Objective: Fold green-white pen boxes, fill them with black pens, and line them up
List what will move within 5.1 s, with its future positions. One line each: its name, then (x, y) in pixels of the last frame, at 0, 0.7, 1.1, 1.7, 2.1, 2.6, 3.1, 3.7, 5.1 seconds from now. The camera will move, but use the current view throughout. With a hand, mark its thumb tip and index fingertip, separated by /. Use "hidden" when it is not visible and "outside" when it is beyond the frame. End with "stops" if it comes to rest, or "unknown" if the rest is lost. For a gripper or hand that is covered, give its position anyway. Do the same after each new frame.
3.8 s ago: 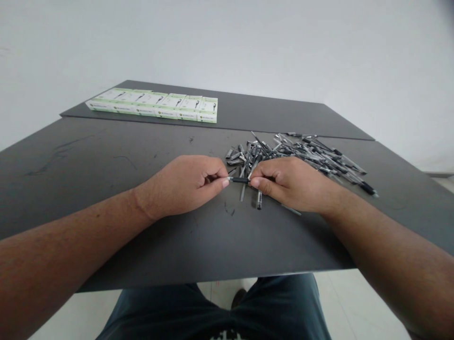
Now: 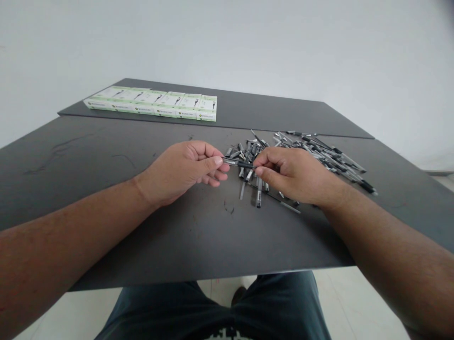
pen cap with black clip: (228, 161) (228, 166) (229, 166) (230, 165) (231, 167) (230, 165) (222, 169) (216, 160) (219, 162)
left hand: (234, 164)/(220, 162) (231, 170)/(220, 170) (229, 168)/(221, 170) (225, 173)/(223, 164) (223, 170)/(223, 167) (227, 172)/(221, 164) (226, 176)/(233, 169) (220, 169)/(222, 158) (220, 169)/(221, 160)
right hand: (257, 171)/(254, 172) (258, 173)/(256, 176) (256, 173)/(254, 176) (258, 171)/(253, 171) (258, 173)/(252, 171) (258, 171)/(253, 172) (253, 171)/(245, 172) (259, 164)/(255, 166) (257, 165)/(256, 169)

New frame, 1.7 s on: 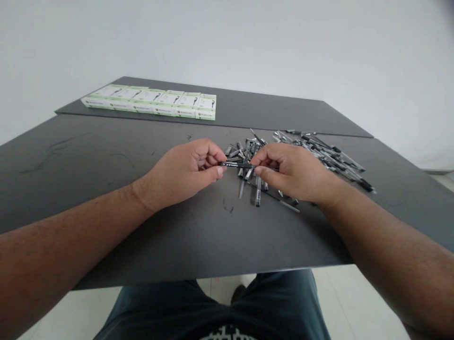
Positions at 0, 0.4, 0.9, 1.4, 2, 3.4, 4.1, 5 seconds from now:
pen cap with black clip: (229, 164) (231, 166) (229, 164) (221, 168) (215, 159) (218, 161) (219, 161) (219, 157)
left hand: (224, 172)/(222, 163) (223, 169)/(223, 166) (226, 170)/(220, 163) (225, 175)/(232, 167) (219, 168)/(221, 157) (219, 168)/(220, 159) (219, 166)/(220, 161) (219, 167)/(223, 157)
right hand: (258, 170)/(252, 170) (258, 171)/(251, 170) (257, 170)/(253, 171) (253, 170)/(244, 171) (259, 163)/(254, 165) (256, 164)/(255, 168) (258, 164)/(255, 166) (257, 160)/(257, 169)

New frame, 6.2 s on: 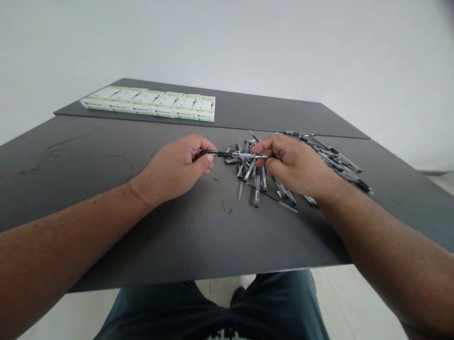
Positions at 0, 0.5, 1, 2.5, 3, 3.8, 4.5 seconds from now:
black pen with clear barrel: (243, 156) (244, 157) (247, 161) stops
pen cap with black clip: (209, 152) (211, 154) (215, 159) (218, 162) stops
left hand: (211, 159)/(214, 154) (213, 161)/(215, 158) (216, 167)/(218, 161) (218, 168)/(220, 161) (217, 166)/(220, 164) (217, 167)/(220, 161) (219, 165)/(219, 165)
right hand: (268, 167)/(251, 153) (261, 166)/(251, 159) (257, 168)/(249, 164) (258, 162)/(256, 167) (258, 168)/(255, 167) stops

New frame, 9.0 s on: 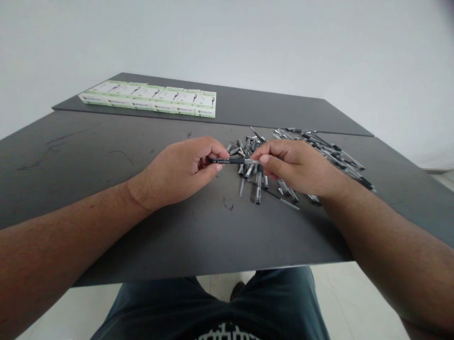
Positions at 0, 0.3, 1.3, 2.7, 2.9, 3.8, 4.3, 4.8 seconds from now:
black pen with clear barrel: (252, 161) (251, 159) (240, 172) (133, 118) stops
pen cap with black clip: (221, 161) (220, 158) (212, 170) hidden hidden hidden hidden hidden
left hand: (216, 166)/(224, 161) (218, 163)/(220, 158) (222, 171)/(225, 169) (146, 130)/(145, 124) (149, 130)/(148, 125) (191, 147)/(193, 144) (199, 157)/(202, 154) (200, 159)/(203, 156)
right hand: (257, 161)/(252, 165) (257, 165)/(254, 162) (249, 176)/(242, 172) (255, 171)/(246, 164) (255, 172)/(245, 165) (272, 147)/(266, 144) (262, 165)/(246, 159) (261, 164)/(252, 165)

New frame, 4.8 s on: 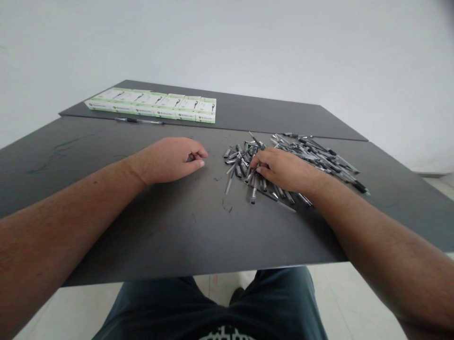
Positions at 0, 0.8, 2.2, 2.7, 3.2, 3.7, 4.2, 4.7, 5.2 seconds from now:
thin black ink refill: (233, 172) (226, 179) (214, 138) (213, 145) (199, 135) (206, 144) stops
left hand: (201, 163)/(203, 160) (220, 184)/(232, 186) (208, 146)/(214, 149) (212, 150)/(217, 153) (220, 139)/(207, 138) (228, 147)/(218, 150) stops
right hand: (259, 167)/(250, 168) (262, 166)/(252, 169) (264, 166)/(249, 153) (259, 164)/(251, 162) (259, 164)/(253, 161) (255, 166)/(251, 166) stops

